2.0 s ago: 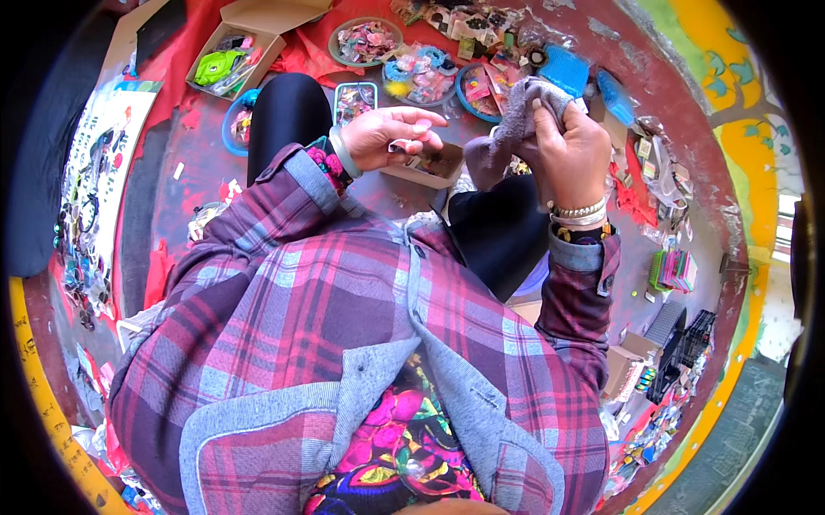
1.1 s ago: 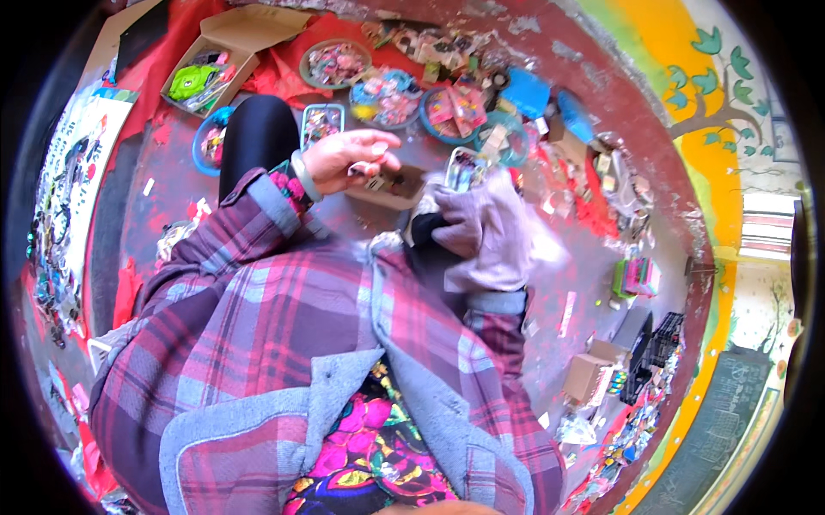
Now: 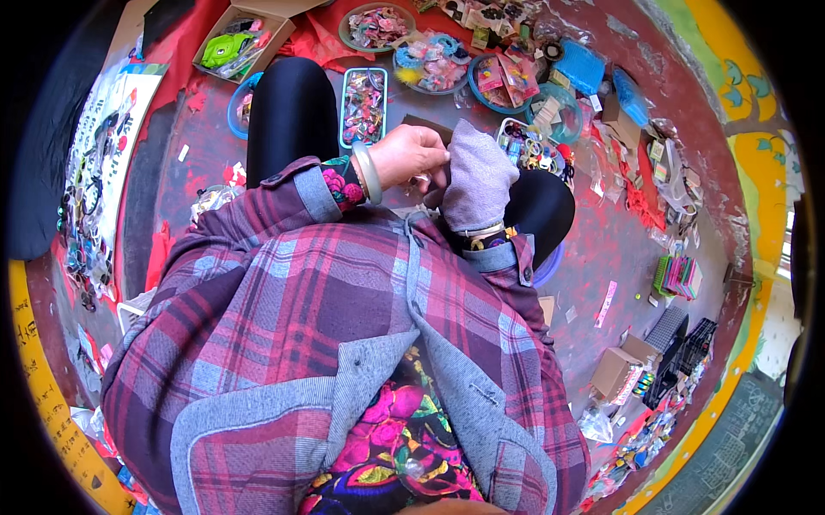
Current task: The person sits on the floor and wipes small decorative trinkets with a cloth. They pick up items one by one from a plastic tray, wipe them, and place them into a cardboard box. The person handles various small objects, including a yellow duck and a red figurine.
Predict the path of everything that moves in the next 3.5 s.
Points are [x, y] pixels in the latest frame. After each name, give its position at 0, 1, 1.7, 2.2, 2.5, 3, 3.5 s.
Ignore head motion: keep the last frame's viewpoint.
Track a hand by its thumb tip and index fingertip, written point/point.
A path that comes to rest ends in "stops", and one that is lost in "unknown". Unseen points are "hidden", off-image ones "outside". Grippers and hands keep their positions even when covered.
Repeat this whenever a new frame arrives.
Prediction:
light purple cloth: [477, 178] [489, 179] [515, 178] [512, 177] [511, 179] [498, 174] [489, 180]
cream white hair clip: [414, 184] [389, 138] [427, 139] [445, 121] [452, 131] [464, 130] [465, 160]
left hand: [448, 158]/[446, 163] [417, 108]/[420, 118] [434, 121]/[438, 125] [440, 122]/[452, 117] [447, 133]/[455, 128] [457, 140]/[460, 131] [463, 166]/[463, 161]
right hand: [447, 161]/[456, 136] [495, 133]/[480, 146] [515, 141]/[522, 139] [540, 137]/[511, 138] [541, 136]/[514, 136] [475, 160]/[483, 147] [462, 166]/[473, 148]

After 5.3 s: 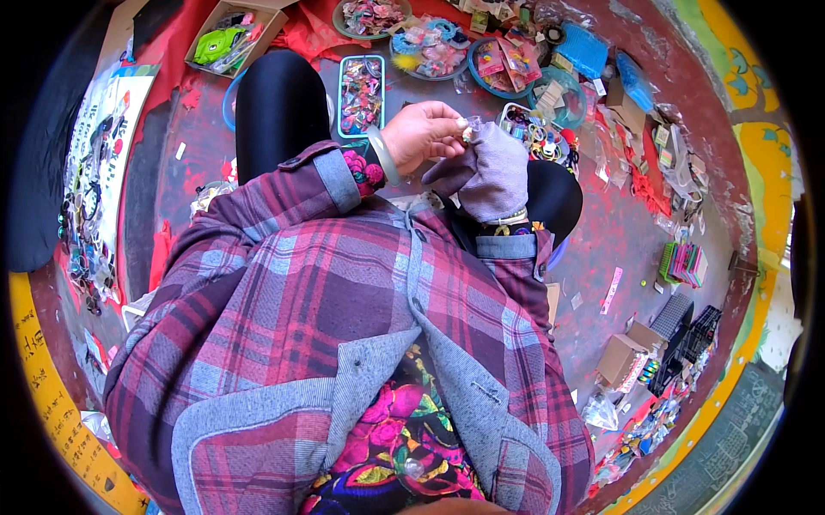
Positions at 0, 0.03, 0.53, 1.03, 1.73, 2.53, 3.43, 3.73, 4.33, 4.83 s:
light purple cloth: [487, 173] [489, 172] [513, 169] [558, 170] [516, 115] [481, 92] [503, 120] [506, 130] [475, 153] [473, 163]
cream white hair clip: [465, 131] [467, 133] [452, 112] hidden hidden hidden hidden hidden hidden hidden
small silver hair clip: hidden hidden hidden hidden hidden hidden hidden [394, 34] [444, 111] [448, 123]
red figurine hair clip: hidden hidden hidden hidden hidden hidden hidden [404, 48] [420, 146] [427, 174]
mint green hair clip: hidden hidden hidden hidden hidden hidden [367, 66] [387, 70] [410, 156] [412, 181]
left hand: [460, 121]/[461, 126] [461, 122]/[461, 127] [438, 100]/[443, 104] [422, 119]/[423, 124] [349, 103]/[343, 101] [357, 95]/[363, 83] [355, 56]/[360, 55] [381, 42]/[392, 40] [431, 117]/[441, 120] [447, 142]/[447, 151]
right hand: [455, 158]/[456, 144] [453, 161]/[455, 148] [521, 129]/[506, 135] [557, 135]/[565, 139] [544, 74]/[524, 90] [515, 61]/[479, 69] [531, 80]/[506, 89] [519, 88]/[508, 97] [441, 131]/[446, 120] [437, 143]/[453, 134]

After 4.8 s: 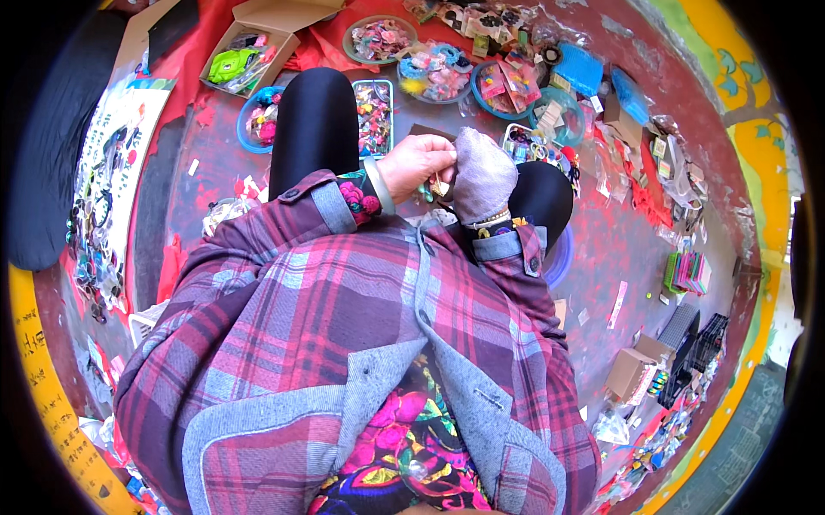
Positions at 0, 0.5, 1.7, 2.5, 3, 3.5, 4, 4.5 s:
light purple cloth: [481, 175] [488, 178] [528, 182] [483, 179] [491, 180] [493, 179] [523, 176] [519, 174]
red figurine hair clip: [438, 187] [431, 180] [444, 142] [456, 147] [465, 151] [464, 147] [445, 133] hidden
mint green hair clip: [424, 193] [417, 185] [431, 156] [435, 173] [430, 172] [425, 170] [420, 151] [456, 134]
left hand: [456, 157]/[456, 165] [451, 149]/[457, 161] [440, 133]/[457, 135] [454, 136]/[465, 147] [455, 132]/[464, 154] [454, 136]/[463, 148] [431, 126]/[436, 131] [437, 126]/[449, 128]
right hand: [447, 158]/[462, 149] [456, 154]/[478, 147] [528, 143]/[520, 145] [467, 141]/[466, 146] [453, 184]/[472, 145] [458, 153]/[469, 149] [513, 157]/[506, 157] [504, 150]/[494, 151]

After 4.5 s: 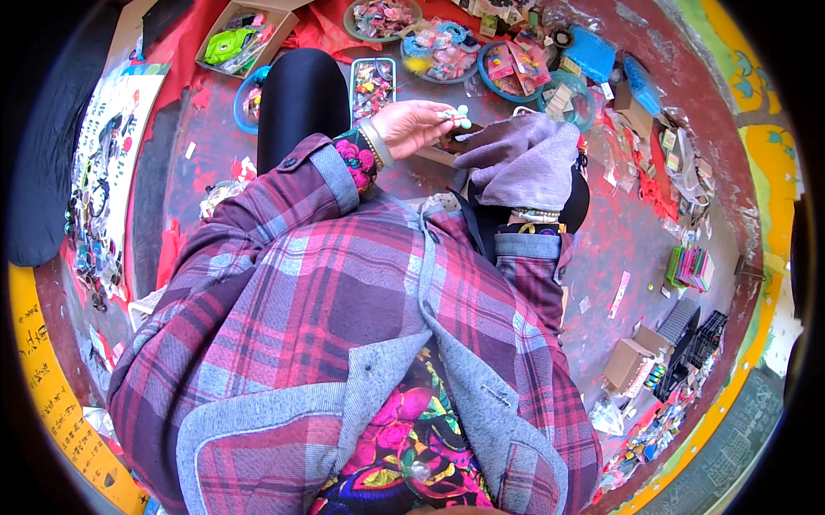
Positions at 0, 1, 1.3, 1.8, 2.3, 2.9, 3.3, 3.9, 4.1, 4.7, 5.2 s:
light purple cloth: [526, 162] [498, 165] [508, 167] [550, 164] [593, 147] [552, 97] [536, 76] [529, 79] [531, 81] [533, 90] [525, 88]
mint green hair clip: [460, 117] [477, 144] [485, 139] [453, 127] hidden hidden hidden hidden hidden hidden hidden
left hand: [440, 109]/[453, 110] [472, 143]/[475, 134] [469, 137]/[474, 131] [441, 114]/[442, 117] [374, 124]/[378, 130] [373, 114]/[366, 113] [385, 110]/[382, 89] [380, 110]/[383, 99] [383, 113]/[384, 104] [365, 99]/[366, 91] [360, 82]/[363, 82]
right hand: [511, 137]/[501, 137] [459, 167]/[480, 138] [457, 169]/[492, 136] [615, 148]/[609, 149] [539, 144]/[547, 113] [517, 83]/[519, 71] [571, 59]/[553, 48] [570, 59]/[542, 47] [572, 58]/[542, 45] [572, 64]/[535, 50] [559, 62]/[526, 50]

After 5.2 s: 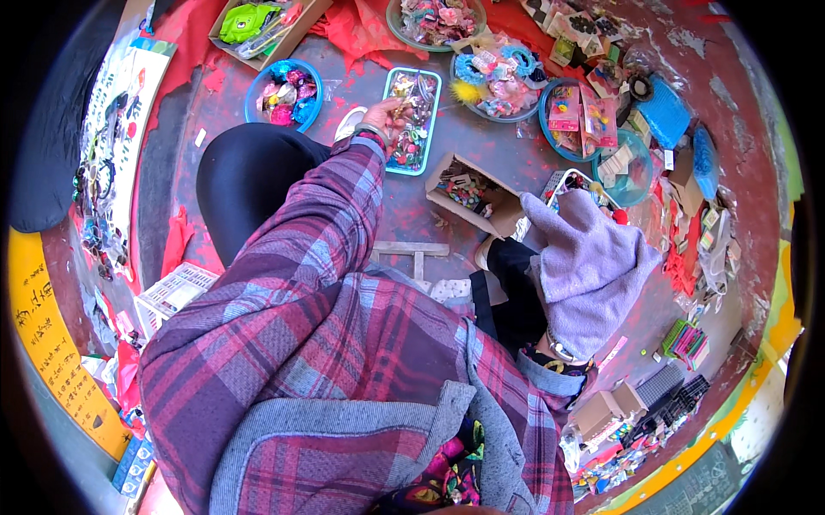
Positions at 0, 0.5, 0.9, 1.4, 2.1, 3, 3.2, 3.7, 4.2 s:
light purple cloth: [589, 268] [585, 300] [533, 361] [533, 359] [531, 321] [524, 334] [529, 318] [521, 309] [556, 330]
gold ornate hair clip: [401, 113] [514, 152] [488, 289] [528, 324] [509, 294] [516, 286] [517, 284] [530, 265] hidden
amber yellow hair clip: hidden hidden hidden [492, 293] [496, 262] [490, 256] [489, 252] [480, 259] [465, 182]
left hand: [399, 99]/[404, 98] [525, 132]/[527, 137] [523, 278]/[523, 294] [506, 278]/[508, 290] [513, 283]/[508, 275] [507, 280]/[504, 270] [507, 272]/[503, 266] [506, 240]/[495, 248] [488, 192]/[476, 197]
right hand: [646, 244]/[617, 216] [635, 269]/[590, 248] [507, 338]/[519, 329] [522, 340]/[537, 323] [537, 289]/[522, 277] [502, 303]/[519, 287] [512, 294]/[551, 273] [504, 291]/[529, 264] [544, 305]/[609, 301]

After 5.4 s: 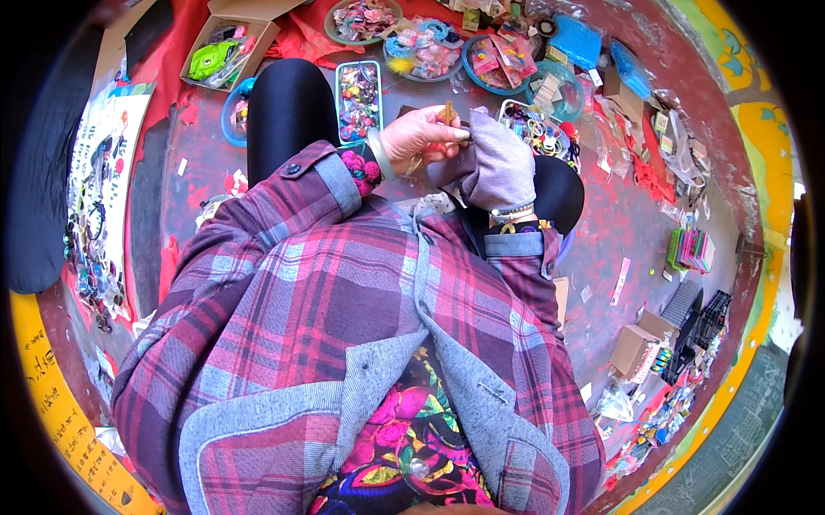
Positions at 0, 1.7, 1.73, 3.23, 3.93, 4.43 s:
light purple cloth: [494, 164] [524, 166] [523, 166] [503, 168] [501, 166] [526, 163]
amber yellow hair clip: [447, 113] [425, 102] [425, 102] [470, 150] [476, 141] hidden
left hand: [462, 127]/[462, 126] [438, 117]/[437, 116] [438, 117]/[437, 116] [465, 135]/[465, 149] [462, 137]/[461, 144] [436, 123]/[439, 132]
right hand: [469, 148]/[474, 119] [566, 125]/[528, 126] [564, 126]/[527, 127] [482, 151]/[482, 122] [487, 142]/[500, 114] [513, 129]/[524, 116]

